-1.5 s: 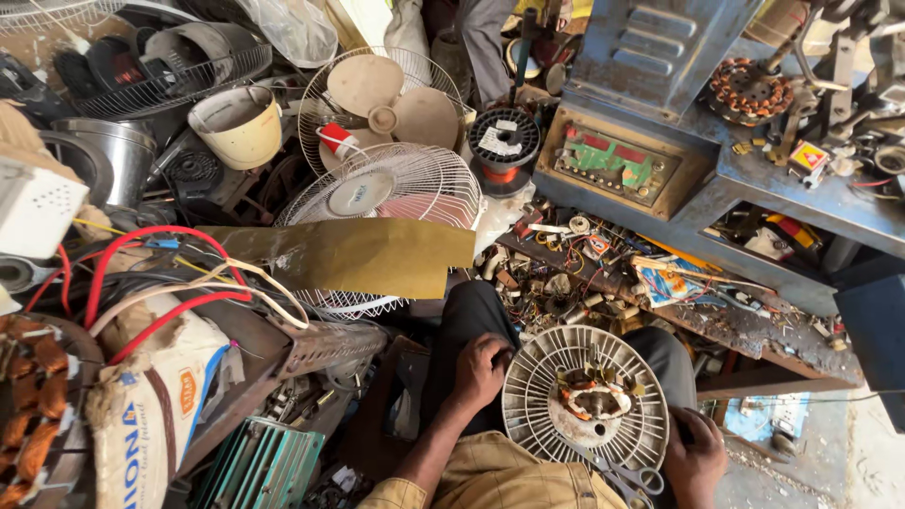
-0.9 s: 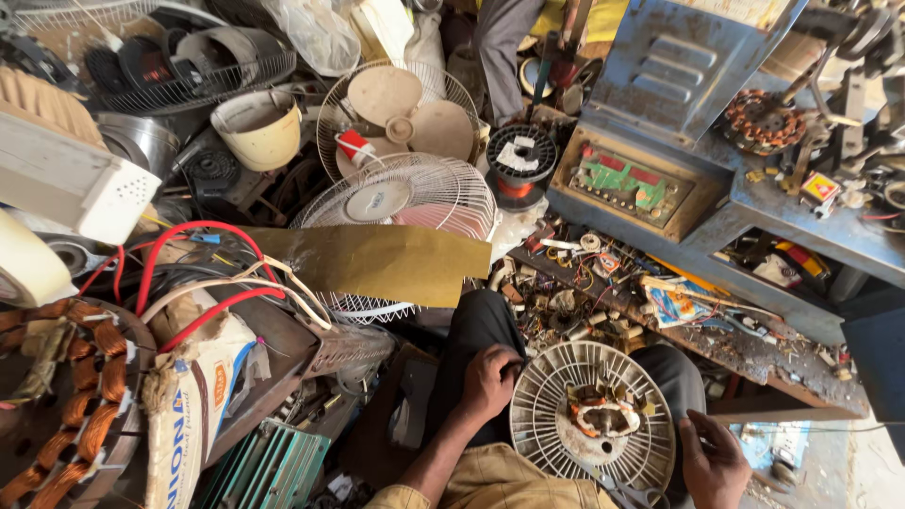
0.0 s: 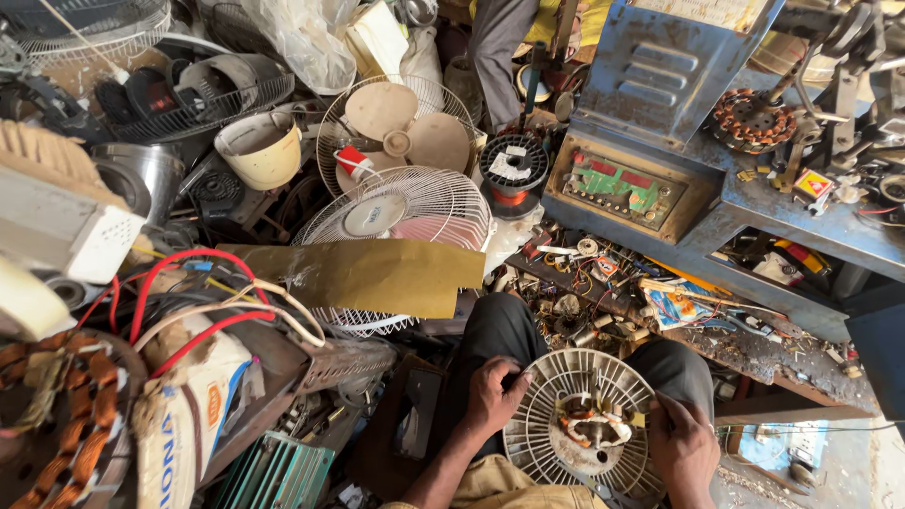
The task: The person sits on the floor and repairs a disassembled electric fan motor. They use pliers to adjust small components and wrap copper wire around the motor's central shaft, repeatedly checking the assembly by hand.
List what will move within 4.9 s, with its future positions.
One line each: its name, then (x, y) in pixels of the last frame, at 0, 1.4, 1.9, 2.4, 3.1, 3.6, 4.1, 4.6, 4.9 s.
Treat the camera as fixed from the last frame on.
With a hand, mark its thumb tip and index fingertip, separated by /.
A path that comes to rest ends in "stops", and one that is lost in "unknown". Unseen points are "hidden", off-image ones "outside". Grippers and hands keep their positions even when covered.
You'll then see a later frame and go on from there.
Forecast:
left hand: (537, 366)/(524, 366) (547, 382)/(540, 366) (545, 361)/(546, 358) (553, 378)/(538, 359) (550, 384)/(543, 357) (551, 381)/(543, 354) (548, 382)/(541, 351) (602, 412)/(606, 379) (618, 432)/(621, 413)
right hand: (652, 395)/(656, 388) (654, 415)/(658, 414) (650, 391)/(655, 387) (657, 404)/(660, 403) (655, 402)/(658, 399) (655, 405)/(659, 403) (653, 407)/(656, 404) (670, 418)/(681, 405) (630, 432)/(638, 421)

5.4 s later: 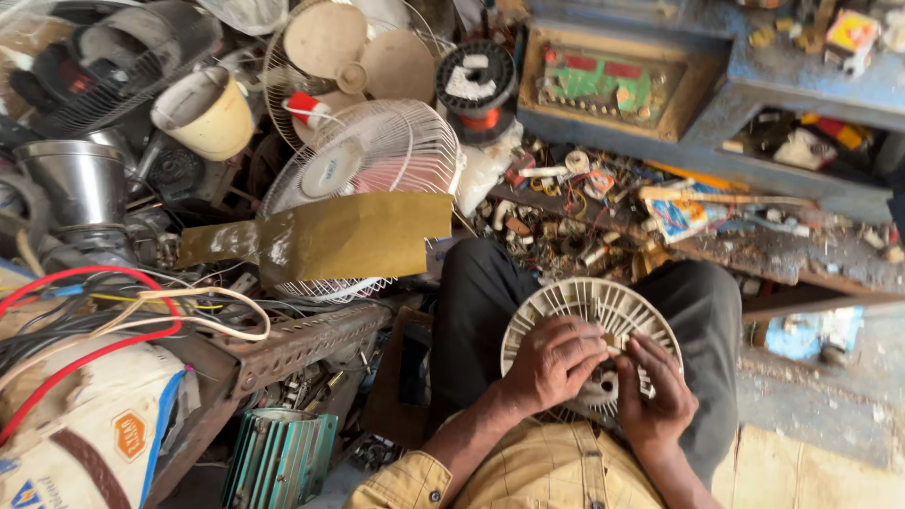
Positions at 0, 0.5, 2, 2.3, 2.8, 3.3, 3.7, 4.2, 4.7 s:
thin copper wire strand: hidden (611, 327) (637, 342) (632, 321) (625, 285) (623, 310) hidden hidden hidden
left hand: (605, 357)/(601, 346) (595, 373)/(595, 358) (600, 384)/(605, 374) (621, 320)/(604, 310) (606, 319)/(602, 310) (591, 354)/(594, 348) (610, 377)/(622, 371) (620, 339)/(625, 332) (625, 331)/(616, 318)
right hand: (624, 354)/(632, 339) (629, 356)/(614, 335) (637, 356)/(648, 353) (628, 372)/(626, 371) (635, 306)/(637, 308) (622, 318)/(630, 321) (638, 407)/(632, 401) (627, 416)/(619, 413) (629, 356)/(637, 355)

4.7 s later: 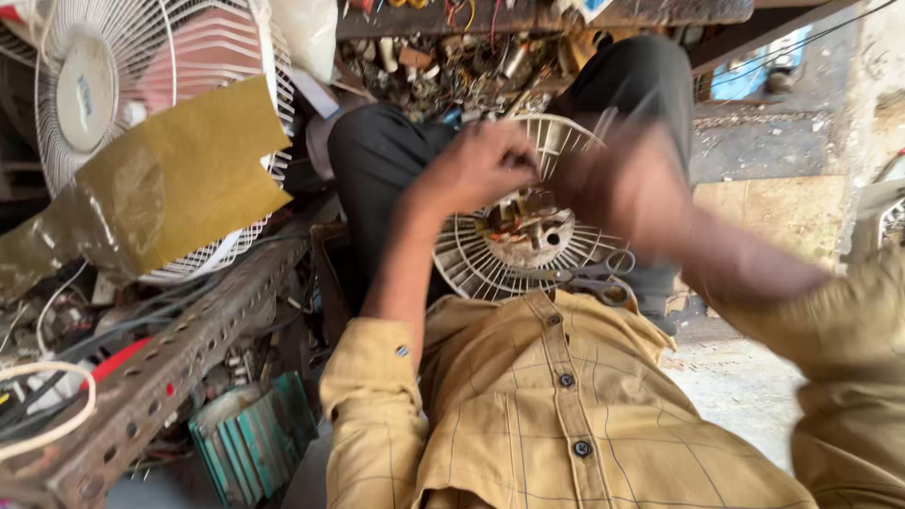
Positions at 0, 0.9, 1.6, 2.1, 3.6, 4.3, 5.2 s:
motor rotor with shaft and copper windings: (527, 215) (544, 204) (544, 209) (545, 258) (544, 212) stops
thin copper wire strand: hidden (568, 154) (555, 131) hidden (538, 191) hidden (577, 84)
left hand: (562, 164)/(549, 151) (544, 241)/(542, 220) (515, 225)/(506, 201) (528, 279)/(512, 226) (532, 232)/(539, 213) (547, 197)/(552, 176) (534, 198)/(536, 194)
right hand: (575, 182)/(583, 177) (576, 171)/(583, 162) (560, 149)/(570, 138) (617, 232)/(608, 186) (570, 213)/(540, 199) (586, 250)/(576, 241) (577, 137)/(582, 136)

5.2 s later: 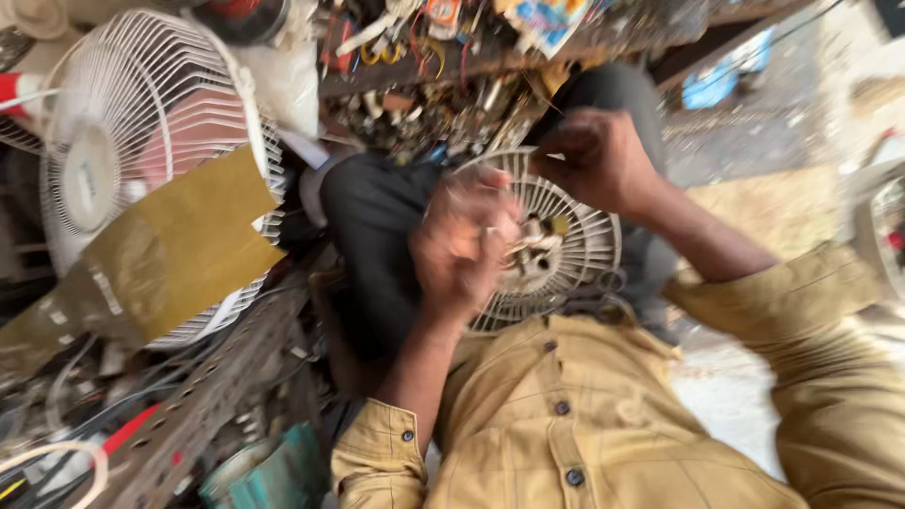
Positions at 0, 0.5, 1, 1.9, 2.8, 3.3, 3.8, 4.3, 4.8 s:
motor rotor with shaft and copper windings: (530, 235) (532, 234) (535, 232) (531, 234) (520, 236) (511, 242) (523, 237) (527, 234) (533, 232)
thin copper wire strand: (549, 113) (561, 130) hidden hidden (546, 285) (537, 207) (529, 135) (531, 150) (554, 135)
left hand: (519, 227)/(520, 222) (543, 271)/(540, 257) (530, 244)/(522, 243) (520, 232)/(525, 227) (548, 203)/(542, 187) (539, 190)/(522, 177) (537, 182)/(520, 168) (520, 214)/(514, 206) (536, 260)/(536, 237)
right hand: (556, 162)/(560, 161) (566, 201)/(572, 198) (589, 251)/(580, 245) (554, 138)/(561, 138) (554, 275)/(545, 278) (554, 229)/(550, 222) (539, 165)/(539, 162) (550, 160)/(553, 157) (562, 195)/(564, 187)

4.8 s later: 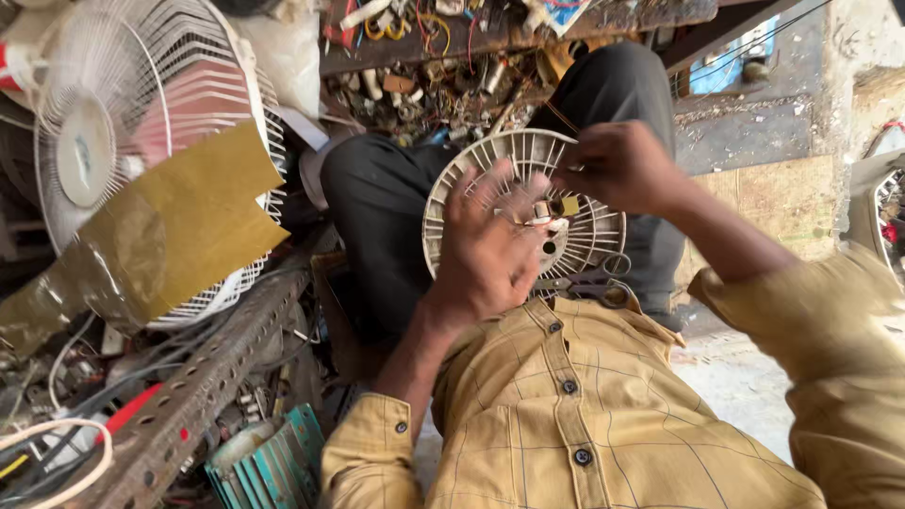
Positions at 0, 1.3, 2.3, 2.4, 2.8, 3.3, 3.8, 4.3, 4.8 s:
thin copper wire strand: (561, 117) (573, 108) (556, 146) (555, 150) (549, 164) (547, 208) (545, 253) hidden hidden
left hand: (542, 244)/(542, 220) (544, 249)/(537, 239) (524, 229)/(519, 213) (524, 223)/(521, 210) (523, 215)/(514, 201) (553, 233)/(553, 215) (545, 179)/(546, 168) (539, 172)/(521, 157) (524, 194)/(520, 183)
right hand: (568, 178)/(570, 170) (570, 176)/(574, 172) (559, 215)/(559, 203) (550, 206)/(551, 203) (556, 180)/(554, 171) (585, 229)/(588, 226) (561, 251)/(570, 235) (552, 171)/(546, 166) (562, 145)/(559, 142)

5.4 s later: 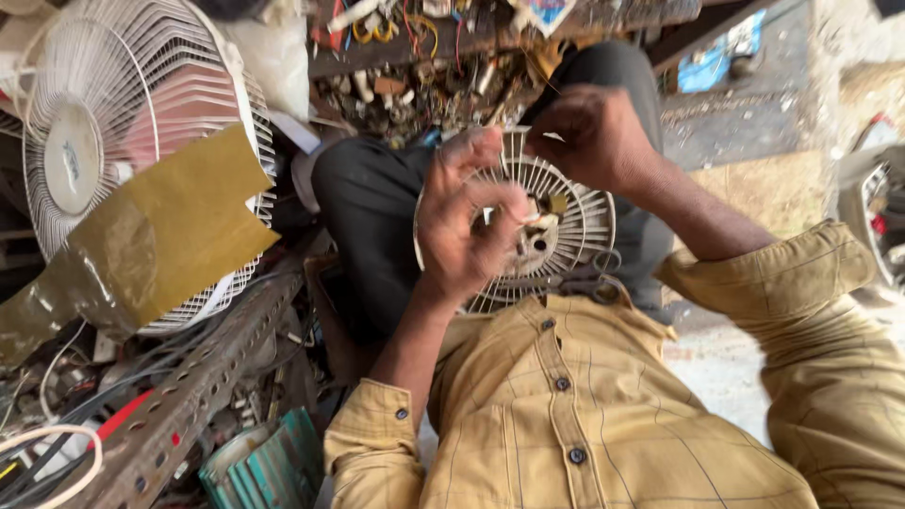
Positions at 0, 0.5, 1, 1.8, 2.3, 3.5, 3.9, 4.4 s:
thin copper wire strand: (544, 88) (571, 98) (573, 122) (576, 156) hidden hidden hidden hidden
left hand: (518, 201)/(507, 197) (533, 251)/(532, 240) (529, 215)/(534, 197) (532, 250)/(533, 242) (530, 213)/(536, 197) (519, 208)/(518, 190) (533, 155)/(517, 149) (514, 172)/(508, 167)
right hand: (547, 142)/(555, 140) (561, 172)/(567, 160) (596, 255)/(576, 250) (568, 190)/(578, 182) (568, 249)/(563, 240) (577, 232)/(565, 225) (548, 164)/(544, 155) (548, 142)/(542, 139)

